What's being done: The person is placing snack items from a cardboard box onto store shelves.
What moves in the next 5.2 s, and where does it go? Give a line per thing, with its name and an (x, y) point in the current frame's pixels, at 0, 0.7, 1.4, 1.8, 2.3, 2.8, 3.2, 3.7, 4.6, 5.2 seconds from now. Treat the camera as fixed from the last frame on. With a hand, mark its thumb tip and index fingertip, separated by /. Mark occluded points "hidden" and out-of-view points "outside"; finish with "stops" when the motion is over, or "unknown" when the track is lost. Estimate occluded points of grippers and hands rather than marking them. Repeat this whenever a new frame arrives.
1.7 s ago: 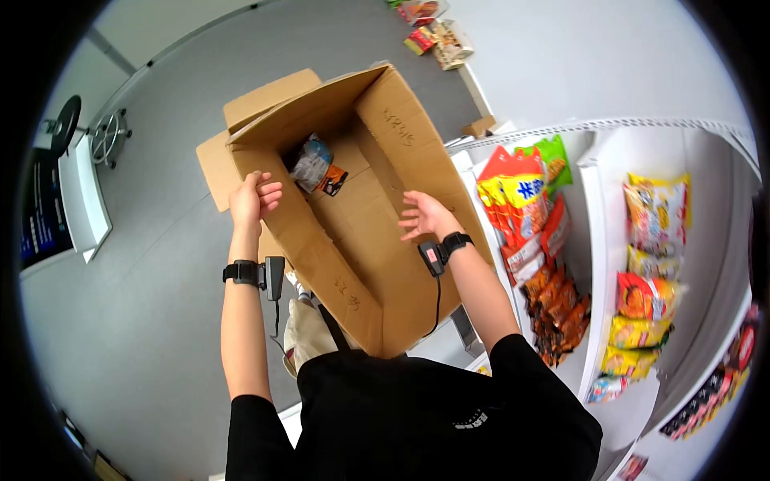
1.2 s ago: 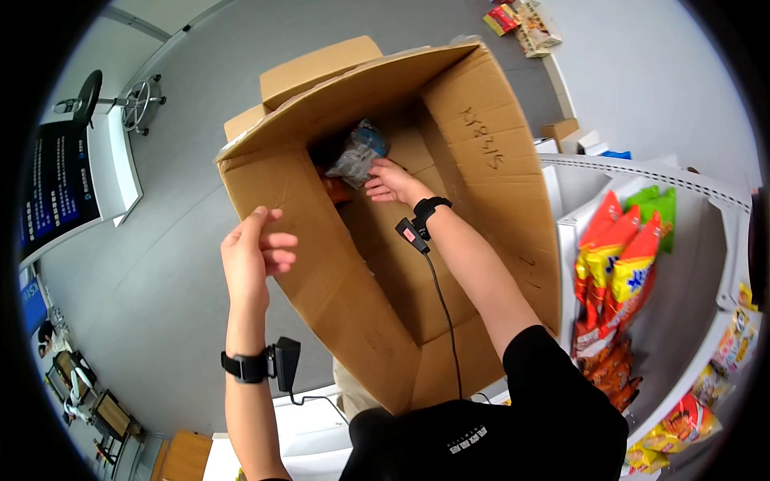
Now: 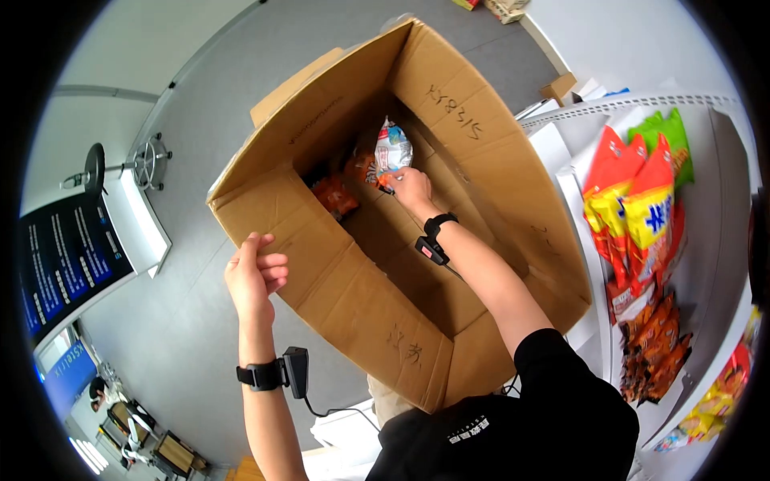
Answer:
white and blue Oishi snack bag: (392, 149) (474, 258) (603, 430) (653, 454) hidden hidden hidden hidden hidden hidden
left hand: (253, 236)/(271, 240) (291, 258)/(300, 265) outside/(600, 460) outside unknown
right hand: (389, 177)/(394, 177) (503, 324)/(519, 285) (578, 475)/(599, 439) outside/(644, 462) (658, 480)/(684, 443) (636, 462)/(649, 442) (628, 449)/(640, 431) (630, 439)/(640, 423) (630, 433)/(639, 418) (603, 411)/(603, 392)

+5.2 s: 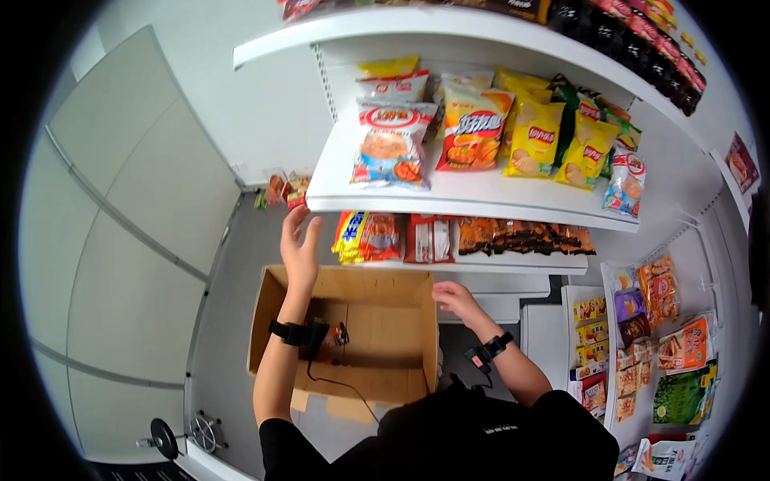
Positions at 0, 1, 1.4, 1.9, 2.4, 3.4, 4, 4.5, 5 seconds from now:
small orange and black snack packet: (336, 335) (336, 335) (336, 335) (336, 335) (332, 337) (353, 333) (371, 332) (384, 339) (384, 339)
left hand: (316, 221)/(305, 209) (271, 370)/(276, 371) (264, 369)/(272, 367) (265, 368)/(273, 369) (267, 371)/(275, 372) (273, 369)/(277, 369) (278, 371)/(281, 371) (304, 360)/(305, 362) (393, 356)/(376, 329)
right hand: (435, 293)/(434, 288) (409, 316)/(419, 314) (380, 309)/(390, 312) (343, 326)/(349, 326) (336, 322)/(338, 324) (346, 319)/(346, 327) (374, 318)/(373, 326) (385, 334)/(387, 337) (405, 355)/(401, 351)

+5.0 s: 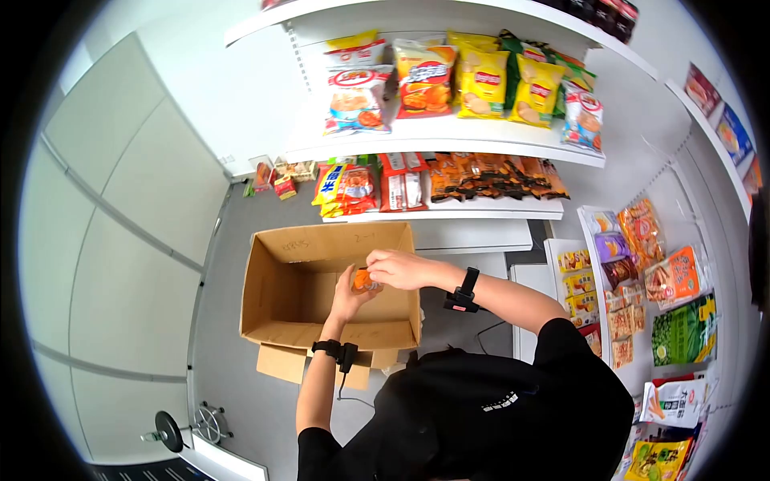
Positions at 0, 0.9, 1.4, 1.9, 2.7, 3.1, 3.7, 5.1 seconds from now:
small orange and black snack packet: (363, 279) (442, 254) (462, 250) (435, 207) (439, 178) (434, 174) (424, 174) (423, 171)
left hand: (371, 292)/(354, 268) (444, 259)/(444, 254) (465, 253)/(466, 250) (403, 260)/(403, 257) (376, 254)/(376, 253) (374, 257)/(374, 257) (368, 262)/(368, 261) (312, 327)/(316, 328)
right hand: (376, 275)/(374, 274) (472, 272)/(469, 259) (494, 274)/(485, 273) (457, 225)/(453, 226) (441, 171)/(442, 174) (430, 174)/(438, 172) (416, 183)/(432, 176) (402, 255)/(404, 259)

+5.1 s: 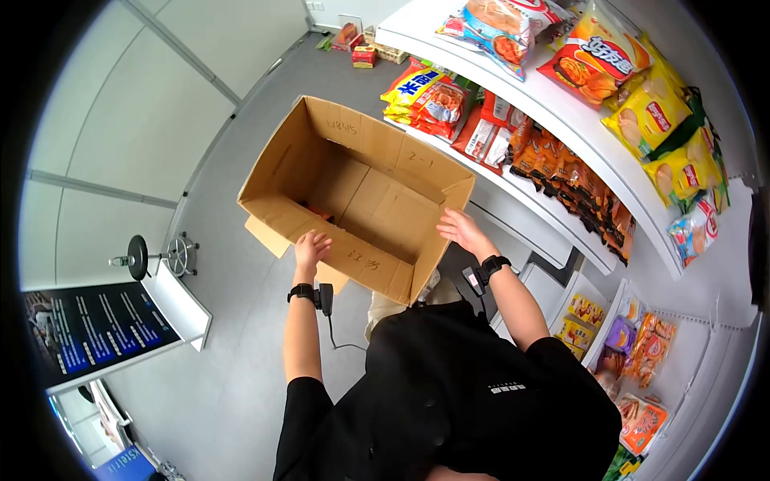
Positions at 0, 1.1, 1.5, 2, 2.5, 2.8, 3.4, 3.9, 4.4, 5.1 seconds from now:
small orange and black snack packet: (319, 213) (319, 213) (319, 213) (314, 212) (336, 201) (352, 195) (356, 183) (358, 202) (408, 192) (546, 155)
left hand: (312, 230)/(316, 229) (273, 214)/(284, 216) (274, 214)/(284, 217) (274, 215)/(285, 219) (275, 214)/(284, 216) (274, 213)/(283, 215) (306, 208)/(315, 214) (332, 192)/(350, 189) (384, 181)/(392, 178) (352, 197)/(357, 195)
right hand: (448, 208)/(447, 210) (353, 186)/(365, 195) (327, 202)/(332, 207) (324, 208)/(326, 213) (338, 197)/(340, 202) (356, 184)/(356, 191) (381, 171)/(373, 179) (386, 191)/(384, 201) (425, 213)/(417, 211) (547, 159)/(546, 161)

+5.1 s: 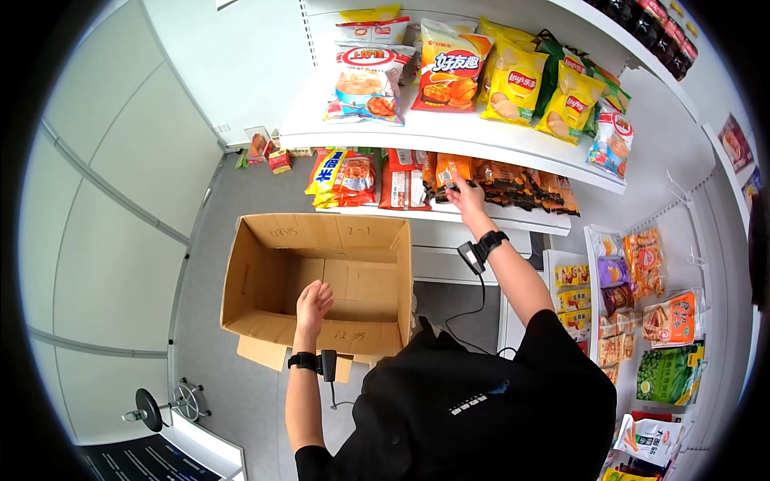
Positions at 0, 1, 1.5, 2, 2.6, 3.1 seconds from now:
left hand: (315, 284)/(320, 282) (307, 296)/(310, 294) (284, 321)/(289, 319) (278, 325)/(283, 324) stops
right hand: (455, 174)/(457, 177) (453, 187)/(458, 191) (391, 242)/(390, 248) (387, 252)/(396, 256) (317, 267)/(328, 273) (307, 303)/(313, 306)

